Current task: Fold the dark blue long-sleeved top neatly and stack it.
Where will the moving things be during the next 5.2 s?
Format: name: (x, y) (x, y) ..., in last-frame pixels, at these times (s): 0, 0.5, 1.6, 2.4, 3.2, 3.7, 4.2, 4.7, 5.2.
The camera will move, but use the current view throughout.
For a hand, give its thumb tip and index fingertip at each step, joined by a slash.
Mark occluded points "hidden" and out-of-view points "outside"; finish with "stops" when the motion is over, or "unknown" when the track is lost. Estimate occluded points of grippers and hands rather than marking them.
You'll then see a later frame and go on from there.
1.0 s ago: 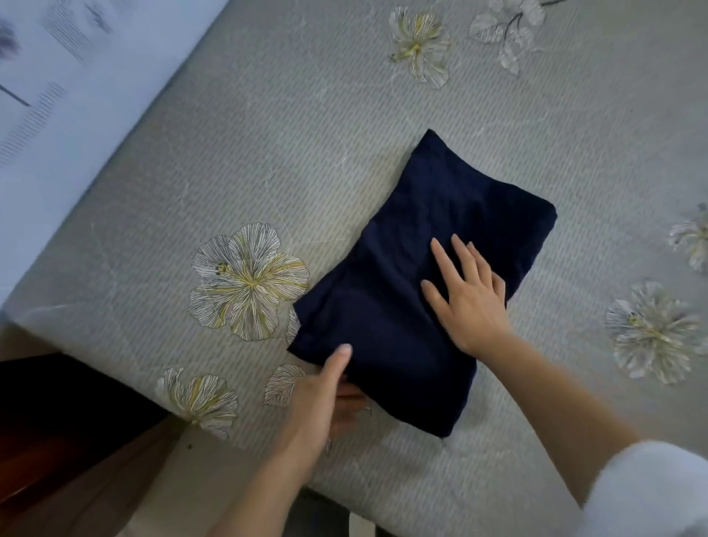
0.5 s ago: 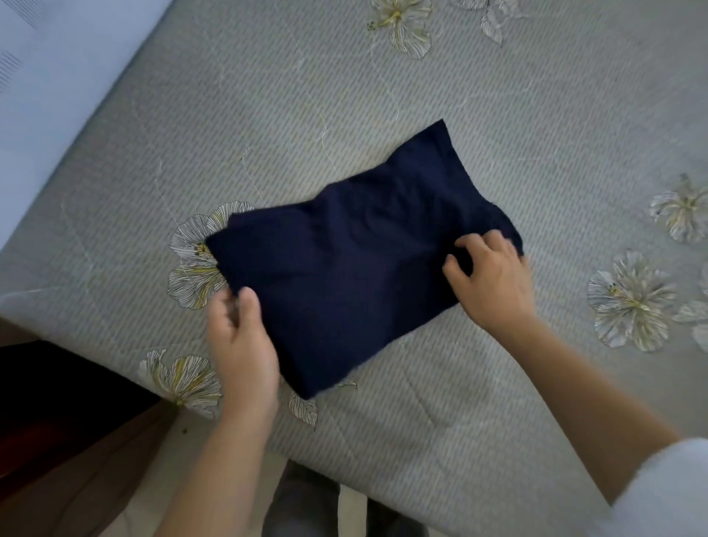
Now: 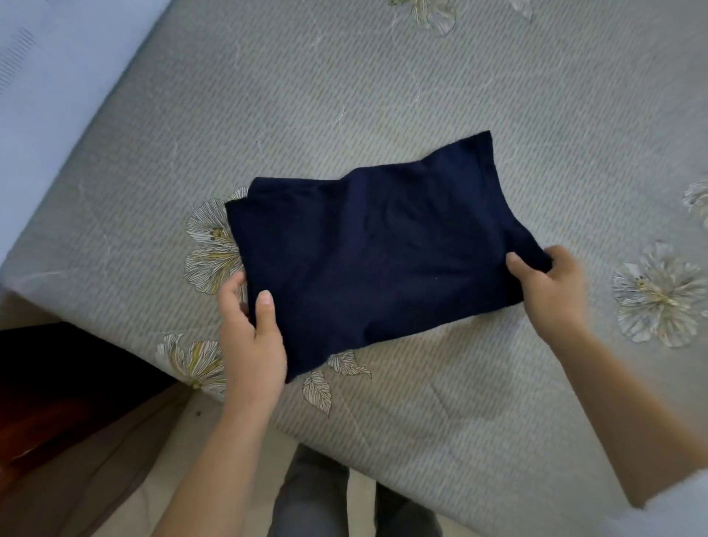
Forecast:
folded dark blue top: (376, 252) (376, 262) (529, 464) hidden hidden hidden outside outside outside
left hand: (264, 288)/(248, 264) (317, 267)/(299, 223) (427, 411)/(425, 374) unknown
right hand: (508, 252)/(521, 268) (408, 269)/(412, 227) (655, 500)/(654, 478) unknown

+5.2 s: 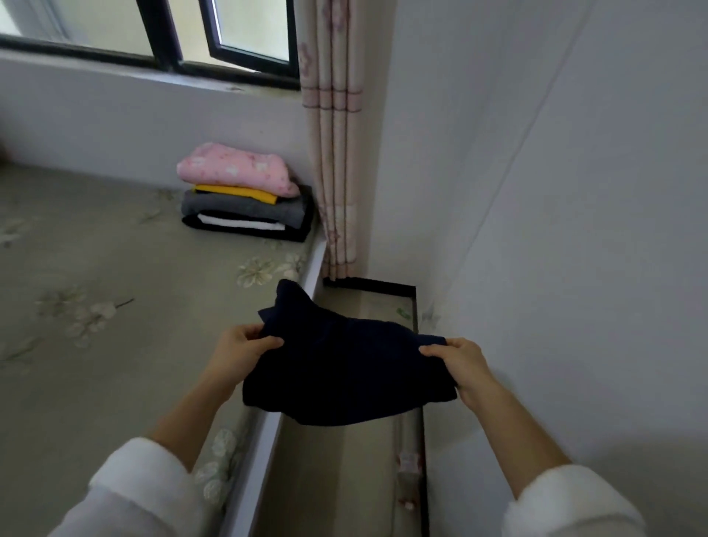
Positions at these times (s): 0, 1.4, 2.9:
folded dark blue top: (345, 365) (251, 132) (242, 166)
left hand: (284, 337)/(285, 331) (208, 116)/(208, 112) (224, 168)/(215, 163)
right hand: (418, 350)/(424, 347) (281, 130)/(286, 129) (252, 180)/(252, 173)

